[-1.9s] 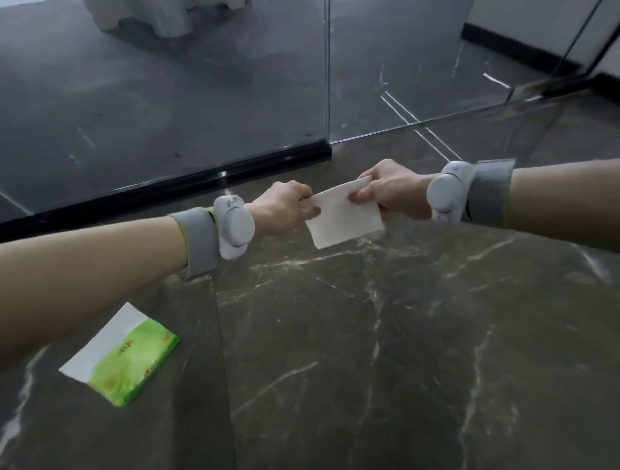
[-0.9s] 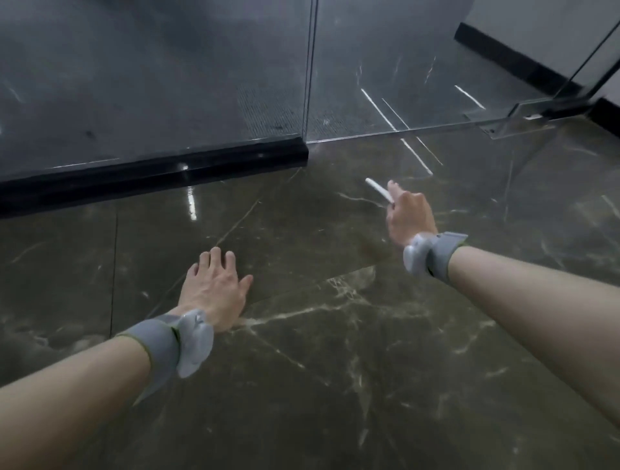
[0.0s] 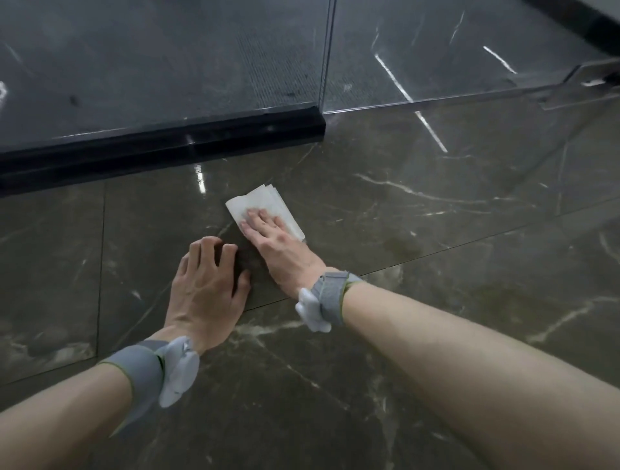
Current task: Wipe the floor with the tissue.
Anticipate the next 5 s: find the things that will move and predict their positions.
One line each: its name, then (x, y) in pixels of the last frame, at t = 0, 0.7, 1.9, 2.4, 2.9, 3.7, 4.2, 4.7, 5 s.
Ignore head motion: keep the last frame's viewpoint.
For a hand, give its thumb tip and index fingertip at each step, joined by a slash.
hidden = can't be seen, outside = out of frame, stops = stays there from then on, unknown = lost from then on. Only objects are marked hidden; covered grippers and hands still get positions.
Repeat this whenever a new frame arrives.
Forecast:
white paper tissue: (263, 210) (234, 217) (138, 218) (204, 207) (368, 216) (404, 291) (411, 369) (424, 321) (416, 306)
left hand: (242, 272)/(230, 258) (238, 272)/(226, 265) (223, 296)/(212, 297) (239, 272)/(224, 297) (237, 273)/(220, 299) (251, 310)/(237, 312) (258, 332)/(232, 335) (270, 317)/(250, 322) (295, 314)/(279, 314)
right hand: (276, 238)/(247, 210) (236, 249)/(219, 223) (138, 238)/(118, 242) (244, 230)/(199, 217) (400, 248)/(357, 219) (420, 328)/(388, 293) (455, 353)/(435, 355) (431, 329)/(434, 329) (415, 349)/(417, 300)

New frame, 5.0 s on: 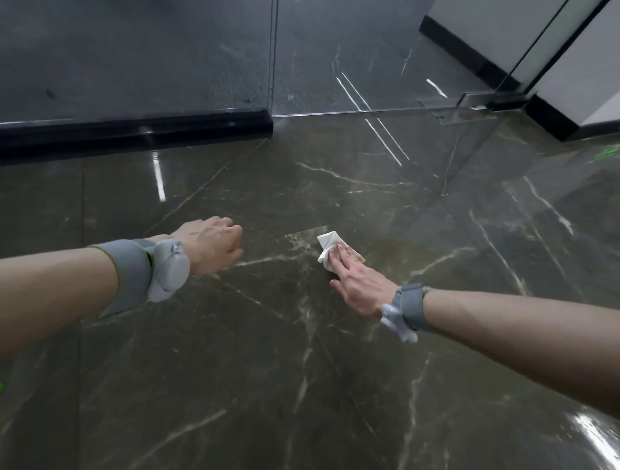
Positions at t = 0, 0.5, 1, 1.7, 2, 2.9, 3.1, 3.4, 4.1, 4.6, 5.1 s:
white paper tissue: (334, 249) (331, 209) (332, 206) (393, 231) (374, 255) (399, 306) (402, 310) (417, 292) (448, 231) (415, 243) (387, 295)
left hand: (242, 246)/(230, 248) (258, 243)/(251, 233) (266, 257)/(262, 240) (273, 252)/(265, 239) (276, 255)/(273, 238) (228, 289)/(239, 269) (234, 293)/(239, 280) (240, 297)/(245, 281) (291, 276)/(293, 256) (291, 276)/(293, 257) (272, 272)/(279, 248)
right hand: (332, 278)/(336, 246) (338, 227)/(337, 204) (335, 212)/(330, 210) (395, 232)/(399, 246) (382, 256)/(377, 262) (405, 302)/(387, 294) (400, 303)/(397, 308) (424, 290)/(423, 282) (454, 234)/(456, 224) (421, 243)/(419, 244) (396, 294)/(391, 293)

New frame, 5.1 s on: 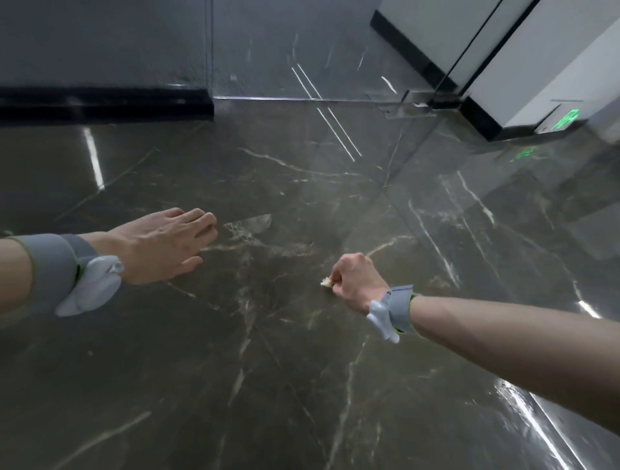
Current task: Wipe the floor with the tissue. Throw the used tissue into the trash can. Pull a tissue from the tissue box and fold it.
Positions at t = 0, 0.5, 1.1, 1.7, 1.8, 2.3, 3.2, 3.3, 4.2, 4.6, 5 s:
white paper tissue: (327, 282) (271, 248) (75, 221) outside hidden hidden hidden hidden hidden hidden hidden
white paper tissues: hidden hidden outside outside outside outside outside outside outside outside (80, 170)
left hand: (206, 262)/(216, 237) (216, 271)/(207, 229) (78, 230)/(79, 226) outside unknown
right hand: (336, 281)/(332, 280) (271, 244)/(265, 241) (101, 176)/(115, 179) outside outside outside outside outside (9, 306)/(9, 323) (26, 303)/(38, 310) (154, 239)/(171, 141)

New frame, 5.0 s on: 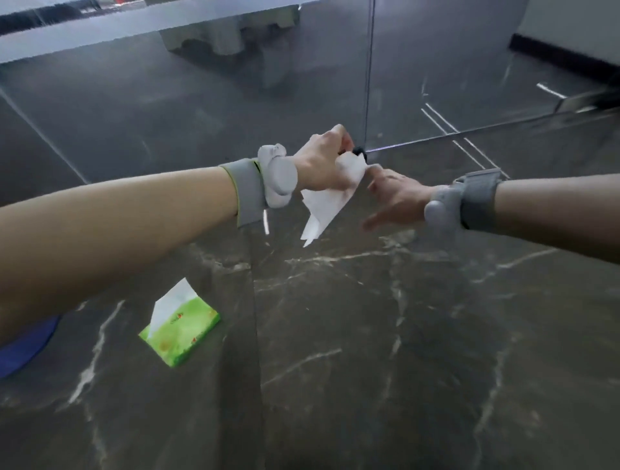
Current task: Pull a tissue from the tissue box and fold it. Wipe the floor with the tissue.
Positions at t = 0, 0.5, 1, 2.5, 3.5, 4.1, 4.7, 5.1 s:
white paper tissues: (329, 199) (518, 191) (511, 244) (604, 274) outside (543, 245) (589, 314) outside
left hand: (360, 178)/(351, 150) (500, 180)/(486, 149) (529, 243)/(523, 240) (617, 293)/outside outside (543, 257)/(560, 249) (558, 321)/(614, 311) outside
right hand: (363, 229)/(368, 180) (540, 206)/(543, 197) (520, 219)/(523, 222) outside outside outside outside outside

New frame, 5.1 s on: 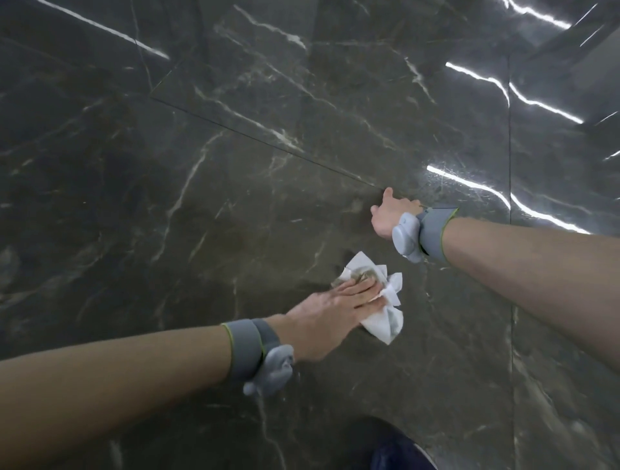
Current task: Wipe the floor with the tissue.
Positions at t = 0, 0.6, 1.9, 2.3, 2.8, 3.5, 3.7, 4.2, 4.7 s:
white paper tissues: (373, 294) (239, 166) (320, 273) (266, 235) (243, 198) (361, 298) (375, 318) (306, 221) (218, 154)
left hand: (348, 312)/(388, 290) (231, 191)/(248, 162) (296, 263)/(313, 268) (256, 204)/(264, 223) (241, 218)/(238, 188) (344, 333)/(361, 289) (351, 355)/(379, 319) (280, 254)/(297, 214) (225, 184)/(221, 152)
right hand: (387, 215)/(390, 197) (388, 218)/(387, 196) (375, 208)/(395, 187) (368, 209)/(393, 189) (368, 209)/(395, 189) (368, 209)/(394, 188) (374, 210)/(388, 191) (374, 210)/(386, 192) (369, 208)/(392, 189)

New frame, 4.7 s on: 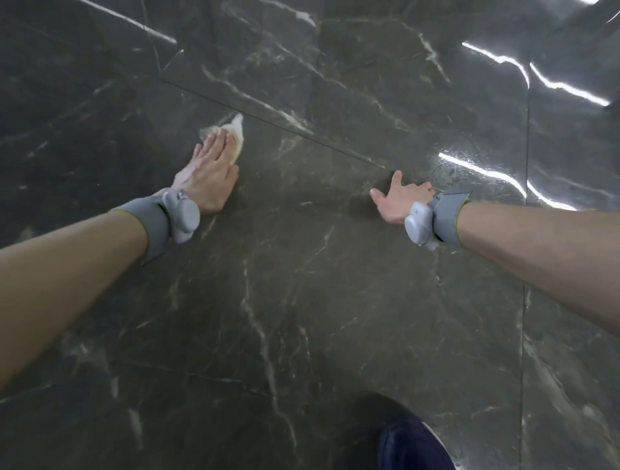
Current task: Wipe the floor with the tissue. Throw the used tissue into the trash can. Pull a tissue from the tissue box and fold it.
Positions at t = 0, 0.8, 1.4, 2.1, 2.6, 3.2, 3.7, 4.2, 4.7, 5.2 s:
white paper tissues: (228, 136) (337, 248) (64, 217) hidden hidden hidden hidden hidden hidden hidden
left hand: (235, 166)/(230, 133) (302, 246)/(339, 241) (88, 224)/(82, 224) unknown
right hand: (379, 190)/(403, 171) (382, 177)/(393, 175) (180, 143)/(222, 154) unknown

